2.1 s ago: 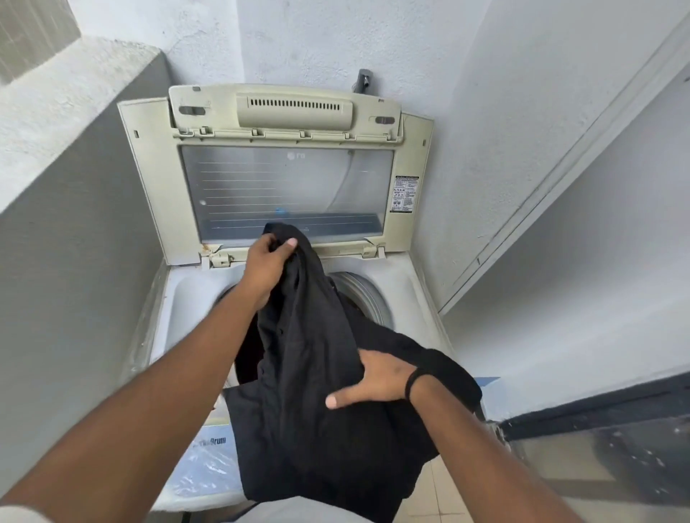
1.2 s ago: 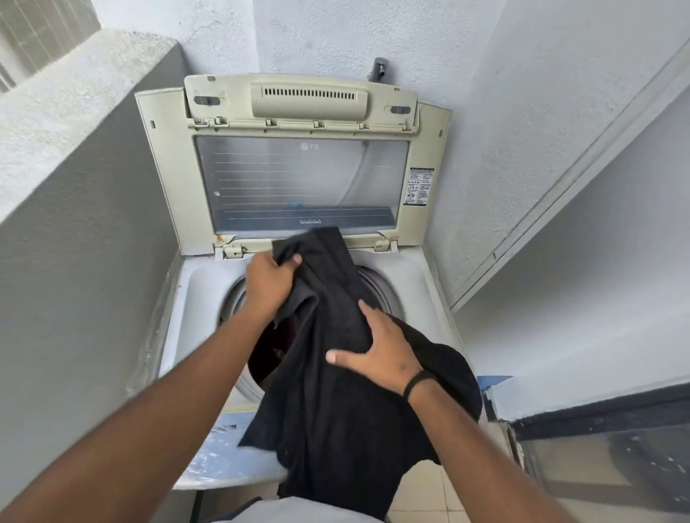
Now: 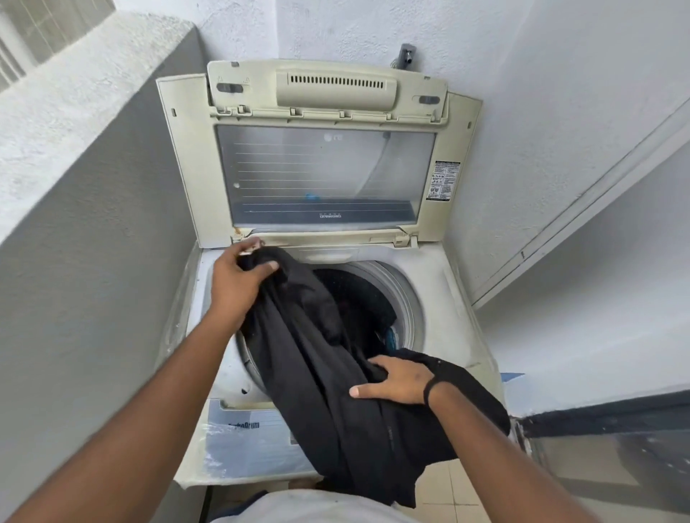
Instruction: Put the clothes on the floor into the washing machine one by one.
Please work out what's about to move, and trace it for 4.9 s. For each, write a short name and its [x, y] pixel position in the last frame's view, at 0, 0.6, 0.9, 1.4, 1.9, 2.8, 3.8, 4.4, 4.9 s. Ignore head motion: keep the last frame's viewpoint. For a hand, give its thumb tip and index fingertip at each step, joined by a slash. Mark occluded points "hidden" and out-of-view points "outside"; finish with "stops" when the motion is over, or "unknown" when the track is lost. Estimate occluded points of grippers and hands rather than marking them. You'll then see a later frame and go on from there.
black garment: [334, 383] [369, 338] [331, 326] [328, 375] [313, 315] [317, 329] [396, 475] hidden hidden
left hand: [279, 264]/[261, 238] [322, 384]/[321, 374] [269, 258]/[271, 254] [335, 376]/[326, 365] [298, 234]/[297, 239] [319, 361]/[312, 336] outside outside outside
right hand: [349, 395]/[366, 365] [394, 234]/[390, 230] [391, 278]/[384, 271] [331, 379]/[333, 385] [343, 314]/[350, 323] [339, 364]/[346, 339] outside unknown

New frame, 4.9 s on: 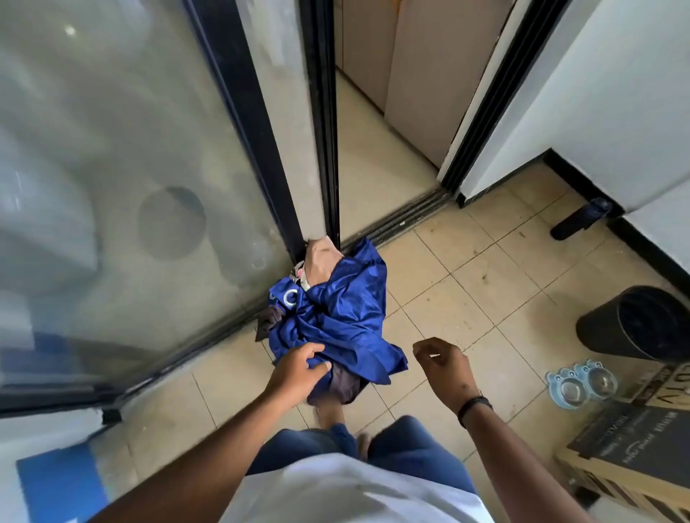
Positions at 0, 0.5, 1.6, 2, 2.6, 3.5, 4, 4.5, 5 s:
blue satin eyelet curtain: [345, 318] [332, 301] [333, 311] [331, 316] [329, 314] [331, 321] [328, 318] [352, 296] [344, 246]
left hand: [328, 367]/[324, 351] [338, 350]/[331, 346] [330, 324]/[325, 331] [360, 349]/[351, 358] [309, 335]/[312, 338] [358, 356]/[358, 353] [277, 328]/[264, 323] [287, 265]/[292, 270] [254, 173]/[258, 212]
right hand: [420, 354]/[412, 357] [354, 334]/[353, 332] [335, 311]/[338, 313] [330, 329]/[329, 314] [330, 363]/[343, 355] [340, 370]/[351, 367] [318, 281]/[326, 284] [264, 170]/[273, 187] [365, 290]/[393, 307]

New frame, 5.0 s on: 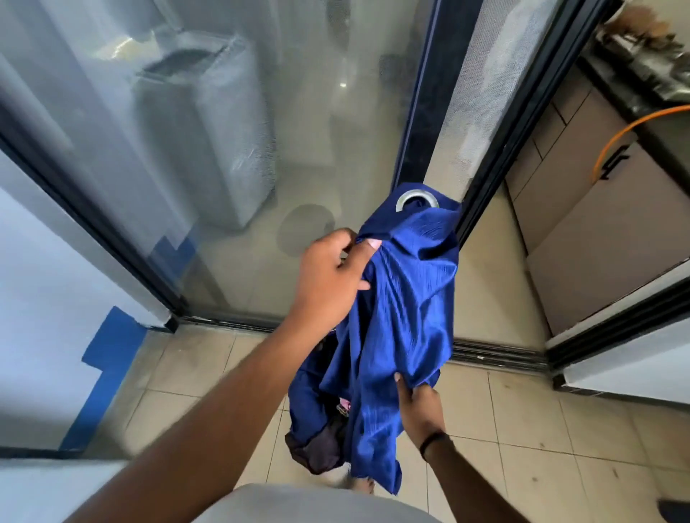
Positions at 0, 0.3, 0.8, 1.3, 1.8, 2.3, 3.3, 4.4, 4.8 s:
blue satin eyelet curtain: [399, 324] [331, 356] [231, 470] [247, 441] [221, 396] [169, 437] [88, 438] [9, 437] [40, 483]
left hand: [371, 238]/[358, 260] [257, 296]/[235, 327] [186, 385]/[194, 368] [195, 399]/[179, 404] [69, 345]/[47, 375] [131, 388]/[111, 354] outside outside outside
right hand: [395, 374]/[407, 406] [380, 344]/[374, 349] [153, 329]/[174, 345] [223, 402]/[254, 420] [306, 415]/[309, 415] [137, 293]/[121, 279] [234, 363]/[231, 364] [213, 463]/[209, 463] [101, 358]/[89, 365]

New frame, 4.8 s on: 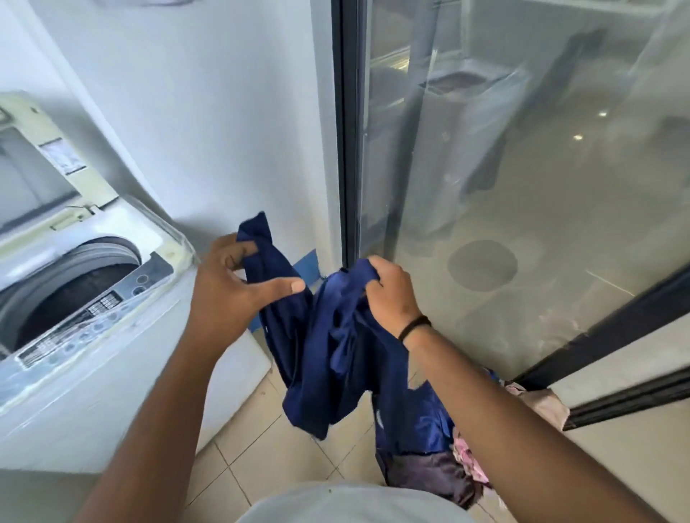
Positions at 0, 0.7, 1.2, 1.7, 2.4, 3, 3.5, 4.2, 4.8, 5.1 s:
blue satin eyelet curtain: [334, 340] [301, 320] [142, 262] [51, 262] [104, 301] [93, 298] [85, 293] [91, 302] [62, 299] [85, 301]
left hand: [309, 282]/[275, 244] [239, 260]/[231, 266] outside outside [64, 333]/[39, 332] [60, 339]/[50, 349] outside [34, 335]/[26, 345] outside [85, 335]/[39, 326]
right hand: [376, 283]/[369, 283] [324, 343]/[341, 293] [247, 302]/[257, 311] [60, 207]/[58, 197] [101, 299]/[107, 289] [66, 282]/[61, 249] [110, 286]/[114, 271] [59, 270]/[48, 248] [119, 290]/[124, 282] [107, 268]/[115, 261]

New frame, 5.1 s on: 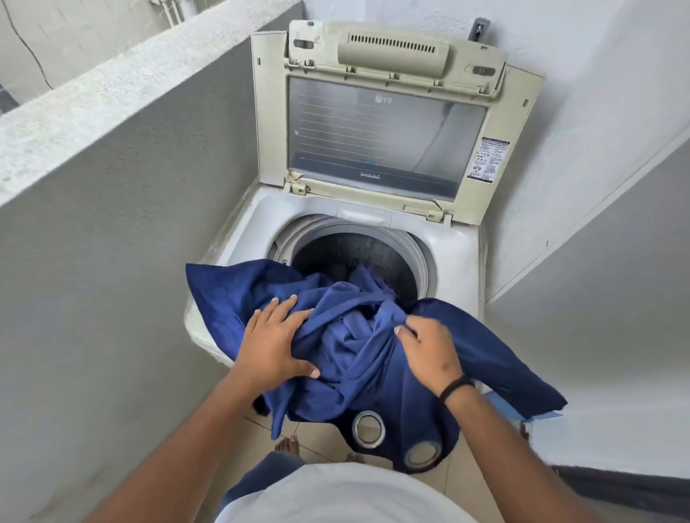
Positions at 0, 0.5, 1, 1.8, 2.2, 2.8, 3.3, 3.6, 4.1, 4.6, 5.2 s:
blue satin eyelet curtain: [356, 340] [308, 308] [310, 271] [340, 283] [345, 290] [348, 306] [344, 308] [344, 300] [339, 290] [339, 290] hidden
left hand: [324, 375]/[313, 310] [289, 330]/[296, 329] [306, 172]/[302, 189] [339, 326]/[340, 294] [340, 278]/[335, 278] [325, 305]/[340, 292] [329, 316]/[332, 309] [344, 293]/[345, 279] [383, 290]/[391, 285] outside outside
right hand: [401, 327]/[415, 344] [352, 275]/[366, 249] [336, 320]/[341, 301] [381, 282]/[370, 279] [360, 259]/[366, 243] [349, 342]/[358, 330] [330, 349]/[338, 354] [357, 281]/[360, 283] [458, 352]/[450, 351] outside outside

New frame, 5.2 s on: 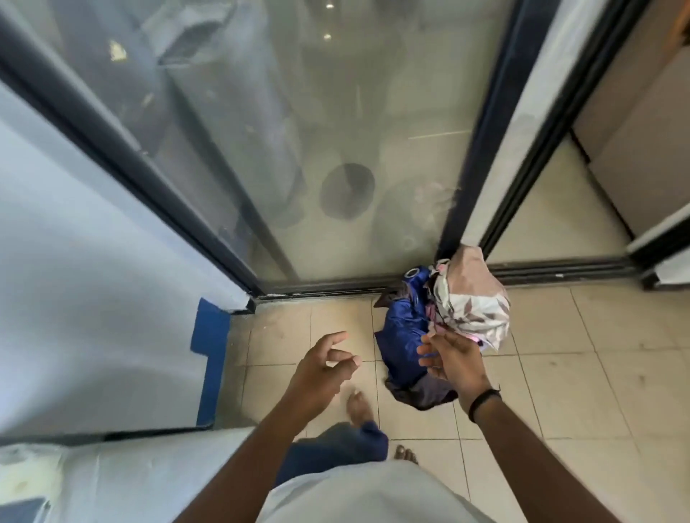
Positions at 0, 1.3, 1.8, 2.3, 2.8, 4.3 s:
brown and white leaf-patterned cloth: [472, 297] [472, 297] [465, 290] [471, 282] [457, 307] [450, 340]
left hand: [358, 359]/[350, 334] [417, 338]/[412, 336] [435, 330]/[430, 330] [427, 326]/[422, 331] [424, 303]/[415, 308] [473, 408]/[462, 410]
right hand: [429, 338]/[422, 345] [461, 337]/[467, 335] [484, 340]/[486, 332] [467, 316]/[459, 317] [413, 346]/[416, 349] [440, 305]/[449, 298]

